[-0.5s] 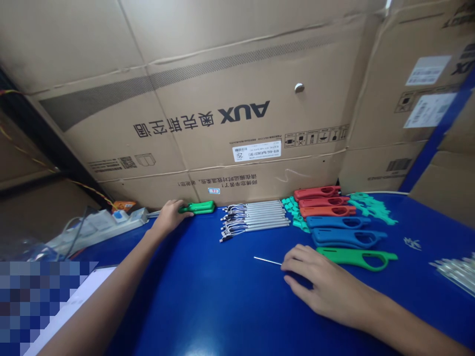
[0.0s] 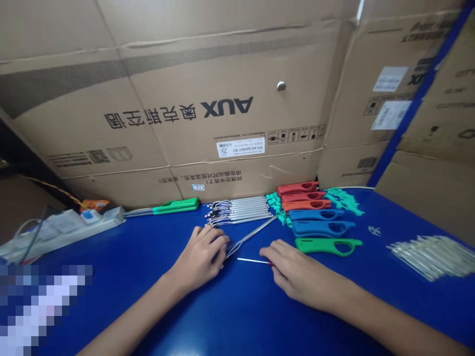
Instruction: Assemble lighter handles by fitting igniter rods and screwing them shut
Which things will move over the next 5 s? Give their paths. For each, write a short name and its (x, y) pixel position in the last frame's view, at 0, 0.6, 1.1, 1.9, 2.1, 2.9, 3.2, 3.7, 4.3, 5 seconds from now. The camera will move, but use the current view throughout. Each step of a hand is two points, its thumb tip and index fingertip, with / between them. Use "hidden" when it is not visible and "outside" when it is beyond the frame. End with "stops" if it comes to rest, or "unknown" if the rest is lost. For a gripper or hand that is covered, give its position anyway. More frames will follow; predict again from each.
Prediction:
small red-handled screwdriver: (267, 262) (278, 259) (334, 253) (293, 300) (287, 273) (275, 266) (264, 276) (266, 278) (270, 275) (273, 274)
metal igniter rod with wires: (251, 234) (253, 235) (249, 234) (243, 228) stops
green handle shell half: (327, 244) (327, 244) (319, 244) (231, 267) (226, 265) (221, 265) (227, 270) (230, 272) (227, 270) (229, 268)
left hand: (222, 244)/(227, 243) (231, 251)/(230, 256) (226, 249)/(220, 250) (242, 288)/(243, 258) (241, 282)/(234, 270) (240, 279)/(231, 268) (245, 286)/(236, 274) (245, 286)/(238, 276) (244, 286)/(239, 274) (242, 285)/(239, 267)
right hand: (276, 265)/(261, 261) (287, 264)/(278, 266) (338, 250)/(340, 249) (289, 285)/(267, 284) (287, 274)/(285, 272) (274, 267)/(277, 278) (264, 276)/(266, 290) (266, 281)/(274, 294) (263, 278)/(266, 289) (260, 278)/(252, 279)

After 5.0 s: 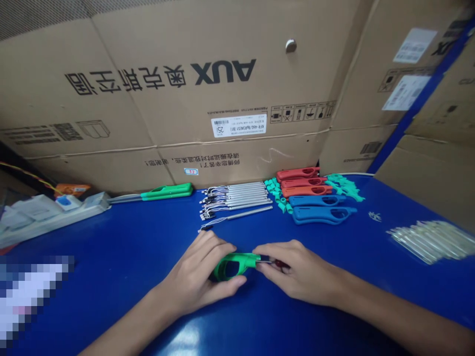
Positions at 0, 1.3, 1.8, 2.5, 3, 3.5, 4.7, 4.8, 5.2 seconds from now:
small red-handled screwdriver: (274, 262) (290, 229) (288, 238) (286, 242) (284, 254) (282, 256) stops
green handle shell half: (227, 258) (253, 230) (249, 240) (249, 248) stops
green handle shell half: (229, 274) (214, 248) (255, 264) (255, 273) stops
left hand: (241, 275)/(238, 256) (205, 241)/(212, 236) (239, 285)/(240, 261) (233, 293)/(235, 273) (229, 269)/(229, 265) (230, 266)/(232, 268) (229, 266)/(231, 275) stops
right hand: (259, 266)/(251, 267) (282, 227)/(276, 222) (281, 240)/(271, 238) (281, 244)/(269, 239) (275, 258)/(266, 258) (276, 261)/(268, 263) stops

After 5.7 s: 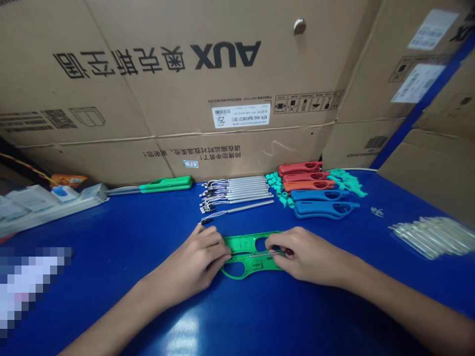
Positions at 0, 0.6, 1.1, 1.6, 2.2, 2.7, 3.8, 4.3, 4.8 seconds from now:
small red-handled screwdriver: (279, 251) (282, 249) (279, 245) (277, 234) (282, 218) (280, 224) (286, 234) stops
left hand: (231, 253)/(228, 264) (231, 259)/(234, 257) (229, 259)/(232, 258) (228, 258)/(232, 260) (226, 262)/(230, 263) (226, 262)/(228, 263) stops
right hand: (279, 255)/(275, 261) (276, 252)/(264, 246) (278, 248)/(270, 247) (278, 236)/(275, 241) (285, 221)/(275, 224) (279, 228)/(271, 228) (315, 184)/(308, 186) unknown

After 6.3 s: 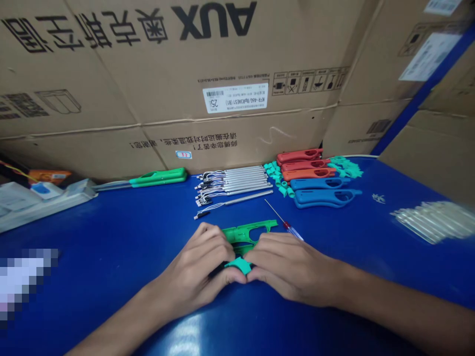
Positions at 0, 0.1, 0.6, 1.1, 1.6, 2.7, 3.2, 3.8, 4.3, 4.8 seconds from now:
green handle shell half: (246, 251) (246, 251) (246, 250) (245, 250) (245, 250) (249, 260) stops
small teal plastic trigger: (240, 265) (241, 265) (243, 263) (243, 263) (243, 261) (242, 250) (241, 252) stops
left hand: (244, 272)/(235, 273) (242, 271)/(237, 275) (234, 265)/(235, 271) (237, 267)/(237, 268) (234, 262)/(237, 267) (229, 251)/(235, 254) (225, 249)/(230, 254) stops
right hand: (250, 274)/(254, 276) (251, 274)/(253, 276) (250, 274)/(254, 273) (250, 274)/(254, 273) (249, 272)/(255, 273) (251, 257)/(248, 254) (252, 255)/(251, 257) (253, 254)/(251, 259) (253, 254)/(250, 258) (257, 252)/(252, 260)

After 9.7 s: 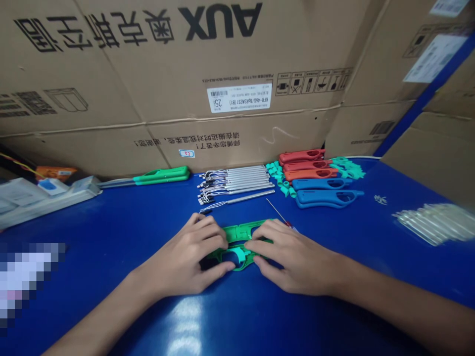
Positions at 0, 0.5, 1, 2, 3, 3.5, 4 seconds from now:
metal igniter rod with wires: (240, 200) (240, 200) (240, 200) (240, 200) (240, 200) (240, 199) (244, 218)
left hand: (232, 263)/(228, 255) (237, 271)/(245, 256) (237, 270)/(244, 259) (238, 272)/(242, 259) (203, 216)/(201, 214) (203, 211)/(200, 216) (217, 235)/(219, 238)
right hand: (256, 256)/(248, 257) (254, 258)/(245, 254) (255, 265)/(252, 256) (255, 264)/(252, 258) (255, 265)/(252, 259) (256, 261)/(253, 256) (256, 247)/(245, 228)

